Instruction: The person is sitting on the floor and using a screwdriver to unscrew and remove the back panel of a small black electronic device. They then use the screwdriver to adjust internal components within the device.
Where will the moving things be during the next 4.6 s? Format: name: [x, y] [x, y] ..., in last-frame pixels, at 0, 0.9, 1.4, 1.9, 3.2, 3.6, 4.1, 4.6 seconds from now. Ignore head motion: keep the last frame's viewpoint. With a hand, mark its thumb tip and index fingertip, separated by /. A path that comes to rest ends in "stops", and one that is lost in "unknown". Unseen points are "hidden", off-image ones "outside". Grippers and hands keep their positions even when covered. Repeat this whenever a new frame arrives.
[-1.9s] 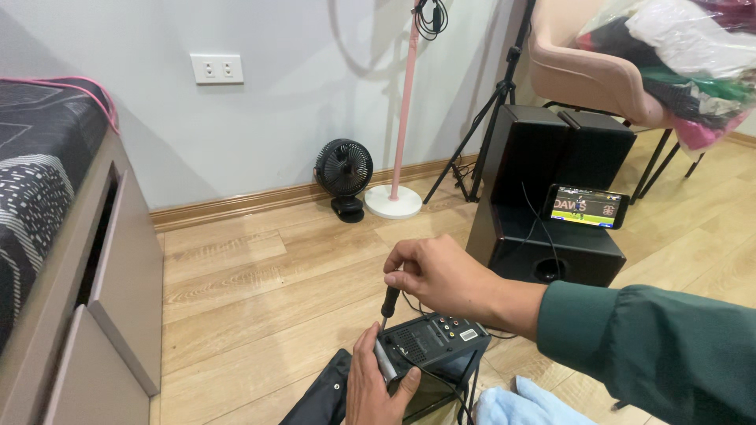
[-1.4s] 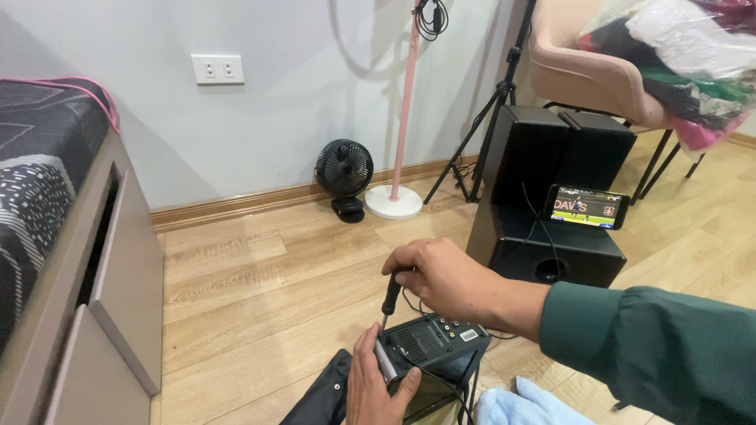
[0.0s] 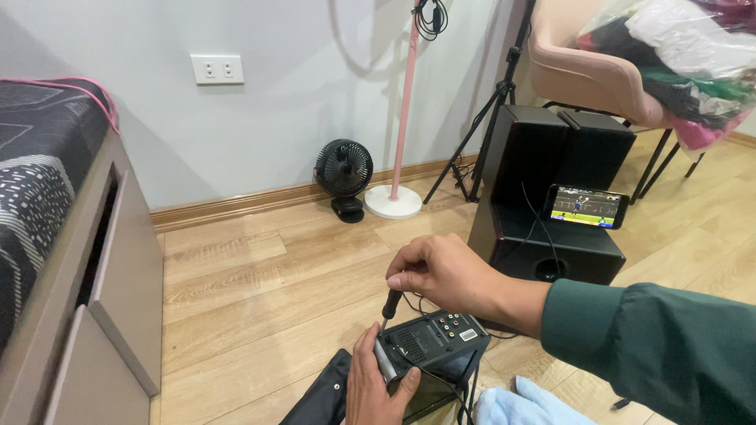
right hand: [388, 285]/[390, 282] [394, 285]/[384, 266] [395, 287]/[387, 266] [393, 287]/[386, 271] stops

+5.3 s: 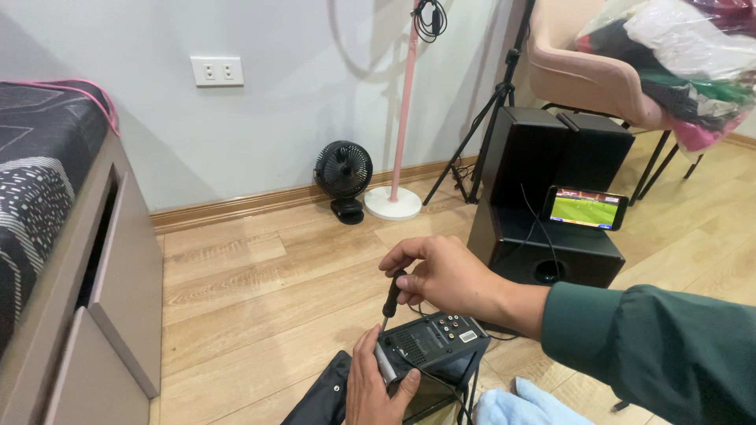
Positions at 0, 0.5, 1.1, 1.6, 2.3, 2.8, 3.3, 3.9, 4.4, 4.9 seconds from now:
right hand: [398, 282]/[383, 273] [387, 285]/[389, 287] [392, 287]/[392, 288] [390, 287]/[389, 287] [395, 286]/[382, 282] [390, 285]/[385, 285] [393, 285]/[391, 279] [387, 279]/[394, 283] [396, 279]/[395, 278] [389, 279]/[400, 285]

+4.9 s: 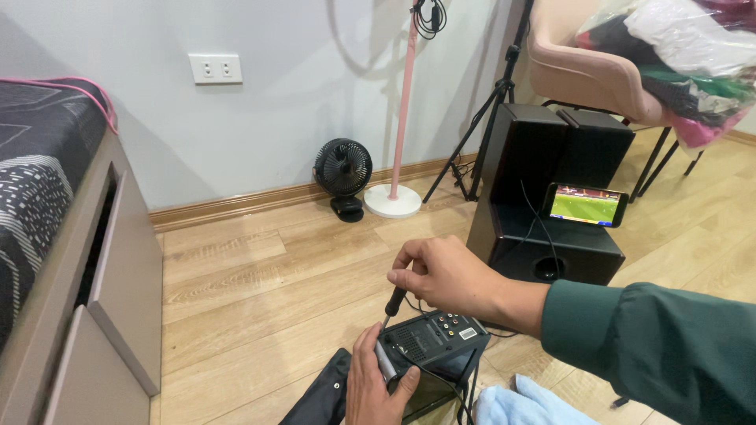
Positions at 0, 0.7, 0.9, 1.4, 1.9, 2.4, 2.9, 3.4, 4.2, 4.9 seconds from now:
right hand: [389, 276]/[400, 283] [394, 283]/[415, 298] [399, 288]/[406, 295] [400, 299]/[415, 296] [397, 305]/[407, 298] [428, 303]/[398, 287] [400, 305]/[401, 299] [393, 296]/[404, 294] [395, 305]/[391, 284] [395, 307]/[389, 285]

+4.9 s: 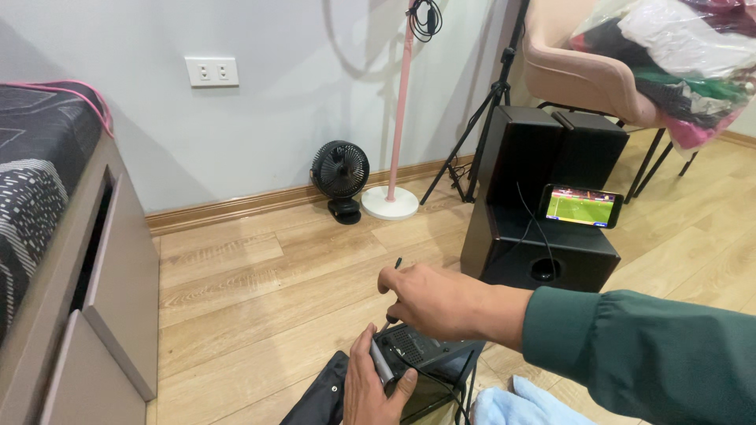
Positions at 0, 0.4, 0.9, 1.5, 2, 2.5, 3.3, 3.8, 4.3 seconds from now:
right hand: [393, 310]/[386, 288] [412, 316]/[385, 296] [415, 312]/[392, 298] [394, 315]/[393, 304] [424, 308]/[393, 303] [395, 313]/[391, 308] [396, 308]/[386, 283] [416, 311]/[390, 286] [389, 310]/[401, 301]

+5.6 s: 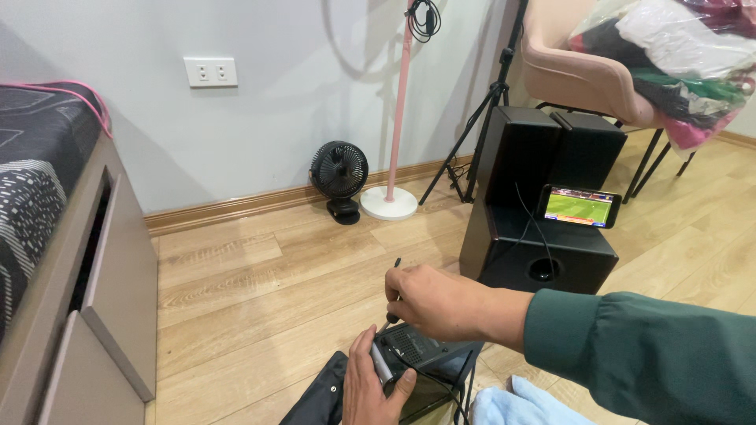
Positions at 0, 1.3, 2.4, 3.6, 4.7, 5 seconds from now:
black-handled screwdriver: [393, 315] [395, 311] [394, 311] [388, 315] [377, 333] [382, 350]
right hand: [390, 308]/[396, 301] [391, 315]/[390, 292] [400, 318]/[387, 298] [382, 325]/[395, 323] [387, 339]/[389, 345] [404, 364]/[398, 361]

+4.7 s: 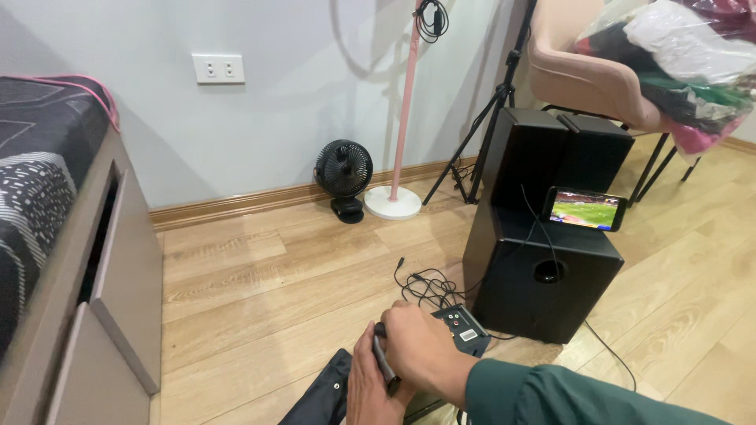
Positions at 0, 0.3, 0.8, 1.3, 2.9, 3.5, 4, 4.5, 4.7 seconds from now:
black-handled screwdriver: [382, 331] [387, 347] [412, 348] [401, 352] hidden [460, 273] [454, 283] [448, 288] [448, 288]
right hand: [392, 337]/[394, 342] [409, 361]/[402, 358] [405, 359]/[399, 353] [411, 368]/[409, 372] unknown

